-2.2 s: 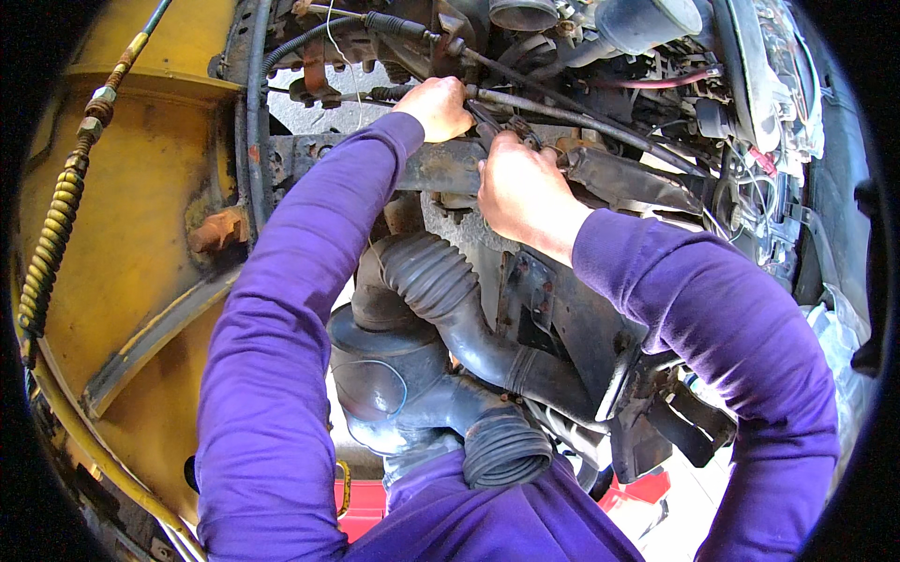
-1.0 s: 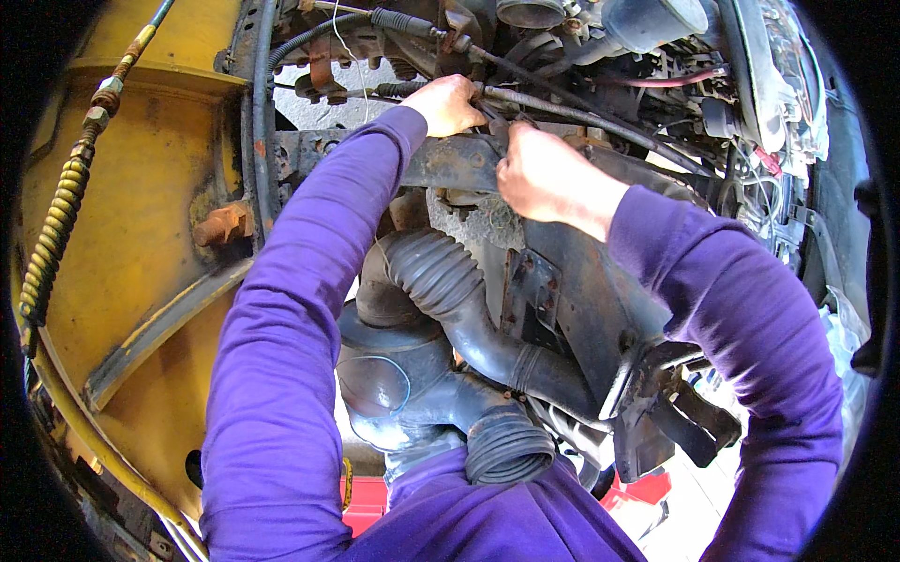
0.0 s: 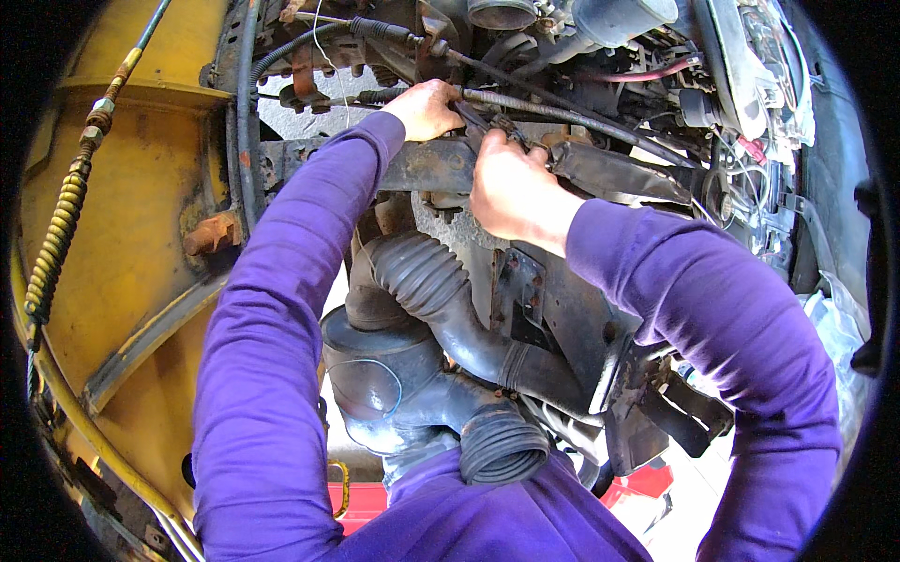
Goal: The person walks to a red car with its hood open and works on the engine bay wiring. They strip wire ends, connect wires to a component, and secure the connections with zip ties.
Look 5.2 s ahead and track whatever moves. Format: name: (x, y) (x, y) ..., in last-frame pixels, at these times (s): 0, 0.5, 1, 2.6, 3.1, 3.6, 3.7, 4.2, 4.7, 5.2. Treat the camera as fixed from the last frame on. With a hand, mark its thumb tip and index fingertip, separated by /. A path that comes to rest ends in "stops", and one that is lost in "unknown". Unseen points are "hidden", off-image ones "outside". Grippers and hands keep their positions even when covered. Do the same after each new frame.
dark metal locking pliers: (480, 129) (482, 133) (484, 129) (469, 119) (566, 133) (600, 155) (643, 178) (724, 262) (715, 272) (732, 324)
left hand: (457, 123)/(453, 110) (462, 127)/(453, 113) (468, 131)/(451, 114) (448, 117)/(432, 112) (462, 129)/(453, 113) (472, 110)/(469, 112) (471, 113)/(468, 115) (464, 115)/(452, 115) (458, 94)/(443, 86) (390, 159)/(382, 146)
right hand: (486, 192)/(501, 154) (487, 179)/(500, 173) (498, 179)/(509, 146) (470, 184)/(494, 147) (577, 163)/(583, 148) (638, 203)/(633, 177) (676, 229)/(671, 191) (741, 301)/(738, 287) (737, 299)/(728, 291) (739, 353)/(734, 341)

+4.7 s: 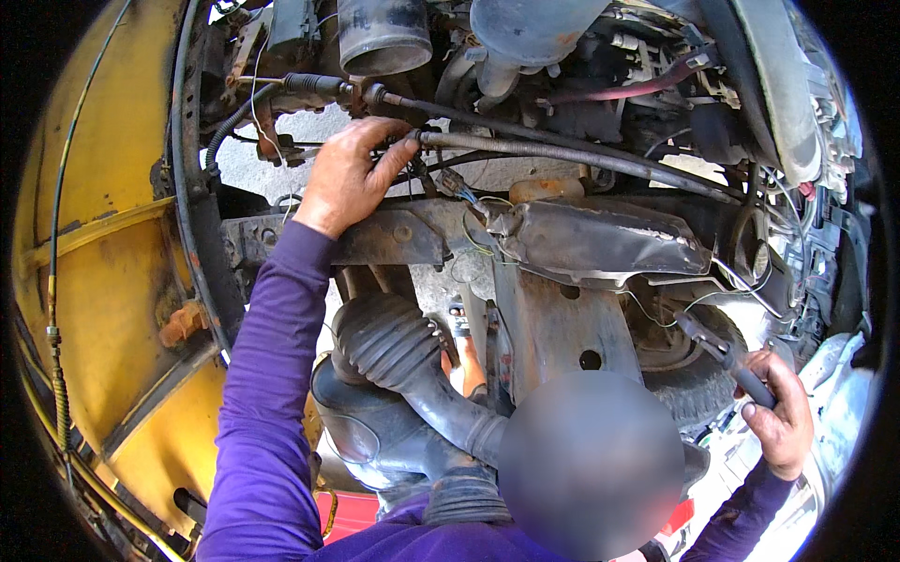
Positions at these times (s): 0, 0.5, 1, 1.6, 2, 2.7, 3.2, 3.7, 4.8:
dark metal locking pliers: (731, 362) (749, 401) (725, 454) (663, 428) (672, 455) hidden hidden hidden hidden
left hand: (410, 145)/(397, 134) (321, 246)/(314, 231) (321, 325)/(315, 306) (310, 326)/(299, 303) (324, 284)/(314, 263) (260, 184)/(257, 163) (271, 180)/(262, 163) (283, 179)/(266, 161) (297, 169)/(279, 157)
right hand: (747, 409)/(745, 382) (747, 446)/(749, 426) (705, 478)/(718, 476) (637, 450)/(660, 445) (698, 437)/(705, 435) (496, 181)/(506, 180) (509, 198)/(499, 195) (512, 186)/(505, 183) (590, 149)/(610, 154)

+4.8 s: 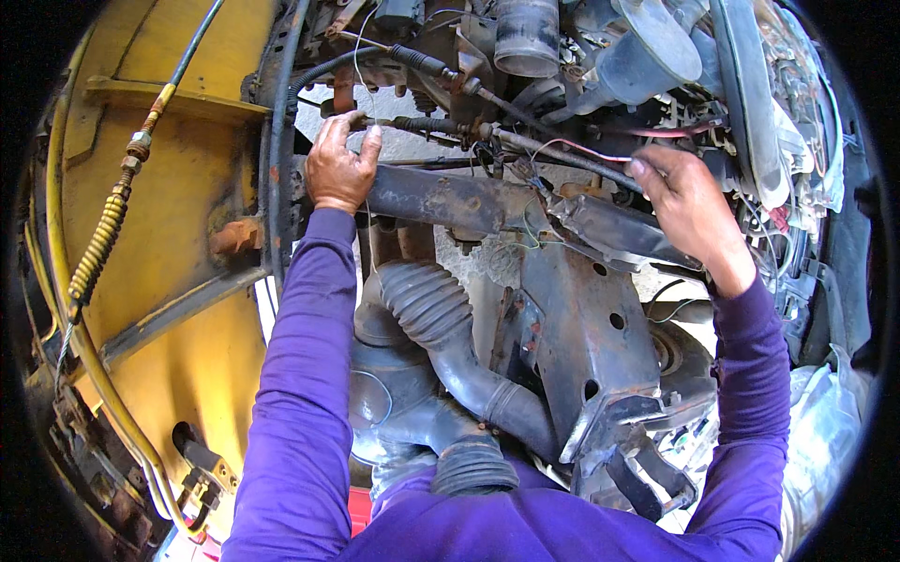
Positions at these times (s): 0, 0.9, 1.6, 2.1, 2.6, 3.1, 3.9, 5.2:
dark metal locking pliers: hidden hidden hidden hidden hidden hidden (688, 469) (623, 184)
thin red and white wire: (565, 142) (569, 149) (563, 174) (521, 149) (507, 148) (489, 142) (540, 106) (549, 113)
left hand: (376, 129)/(359, 115) (441, 151)/(428, 136) (458, 151)/(446, 135) (419, 151)/(430, 117) (412, 140)/(417, 122) (411, 163)/(419, 124) (463, 134)/(464, 123) (492, 145)/(489, 132)
right hand: (637, 163)/(645, 171) (659, 167)/(649, 153) (630, 169)/(629, 161) (581, 149)/(578, 144) (580, 171)/(587, 171) (556, 163)/(555, 159) (751, 339)/(747, 314) (615, 201)/(624, 184)

